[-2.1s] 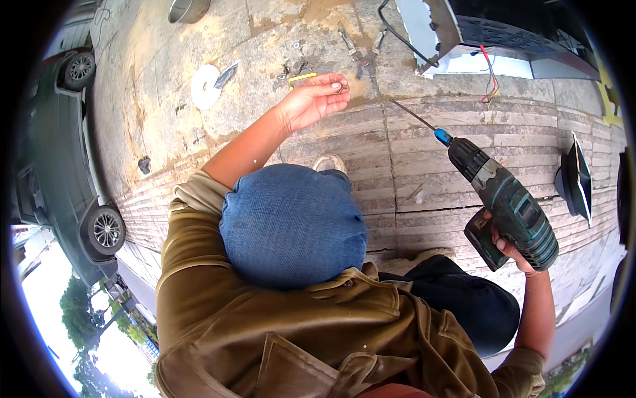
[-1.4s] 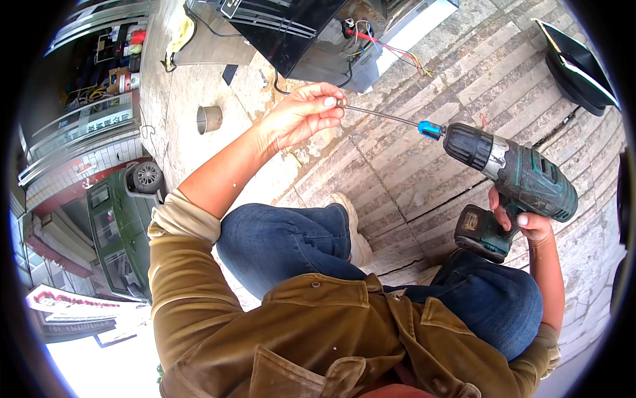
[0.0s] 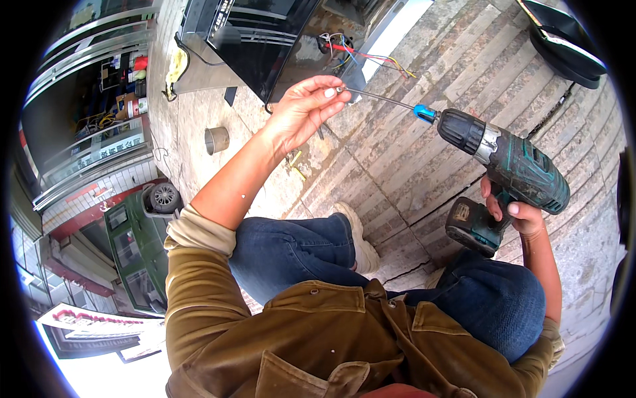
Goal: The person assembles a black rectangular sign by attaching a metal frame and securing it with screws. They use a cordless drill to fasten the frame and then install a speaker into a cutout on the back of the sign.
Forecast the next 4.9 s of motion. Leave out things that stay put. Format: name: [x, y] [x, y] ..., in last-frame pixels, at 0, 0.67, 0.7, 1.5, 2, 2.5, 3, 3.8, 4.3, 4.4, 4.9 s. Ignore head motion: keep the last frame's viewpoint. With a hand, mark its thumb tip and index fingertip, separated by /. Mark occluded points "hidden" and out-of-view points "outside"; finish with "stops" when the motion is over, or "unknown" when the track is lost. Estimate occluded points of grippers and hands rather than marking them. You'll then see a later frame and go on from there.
teal and black cordless drill: [511, 167] [505, 158] [504, 158] [473, 148] [425, 151] [382, 165] [380, 171] [529, 146] [489, 105] [490, 104] [488, 82]
small metal screw: hidden hidden hidden hidden hidden [290, 153] [288, 147] [355, 24] [404, 12] [407, 14] outside
left hand: [330, 89]/[337, 82] [329, 93]/[340, 84] [328, 99]/[337, 89] [304, 154]/[302, 151] [286, 153]/[287, 151] [285, 151]/[290, 145] [282, 148]/[287, 143] [244, 35]/[248, 17] outside outside outside
right hand: [513, 209]/[487, 168] [510, 200]/[484, 167] [508, 201]/[482, 167] [469, 211]/[474, 159] [418, 218]/[432, 169] [371, 223]/[391, 176] [367, 235]/[386, 183] [524, 188]/[500, 138] [486, 127]/[469, 108] [487, 123]/[471, 104] [483, 96]/[469, 80]

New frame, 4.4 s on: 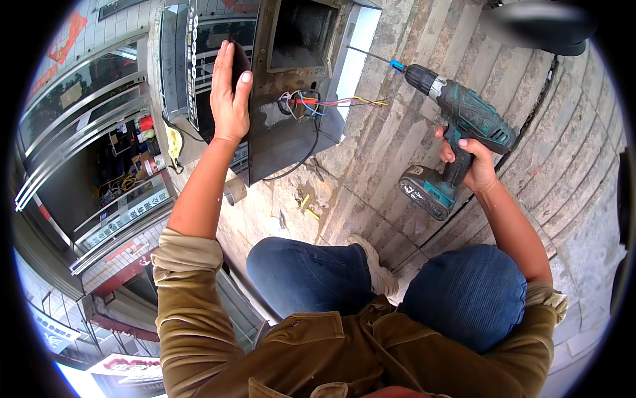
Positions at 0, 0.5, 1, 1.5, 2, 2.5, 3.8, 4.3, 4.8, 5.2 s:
teal and black cordless drill: [464, 115] [457, 89] [432, 98] [420, 101] [418, 105] hidden [512, 167] [415, 207] [329, 226] [337, 213]
small metal screw: [347, 47] [353, 22] [339, 51] [330, 59] [329, 59] hidden hidden hidden hidden hidden
right hand: [463, 141]/[444, 121] [454, 109]/[437, 93] [427, 115]/[413, 109] [416, 118]/[402, 117] [412, 120]/[400, 117] unknown

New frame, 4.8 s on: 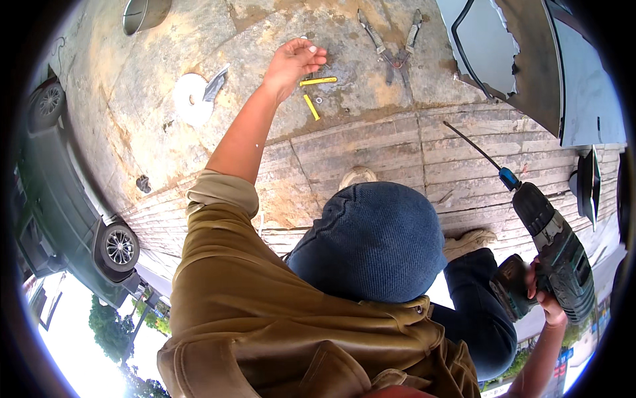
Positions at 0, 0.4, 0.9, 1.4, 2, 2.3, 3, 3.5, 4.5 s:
teal and black cordless drill: [558, 255] [559, 246] [573, 248] [564, 234] [562, 220] [564, 203] [556, 148] stops
small metal screw: hidden [394, 108] [585, 195] [620, 187] [617, 158] [612, 135] [582, 88] [580, 86] [574, 75]
left hand: [314, 48]/[314, 49] [382, 103]/[390, 97] [591, 201]/[594, 185] unknown
right hand: [535, 297]/[540, 253] [534, 286]/[535, 240] [559, 276]/[556, 240] [554, 259]/[552, 230] [552, 244]/[552, 217] [557, 220]/[556, 192] [551, 157]/[549, 138] stops

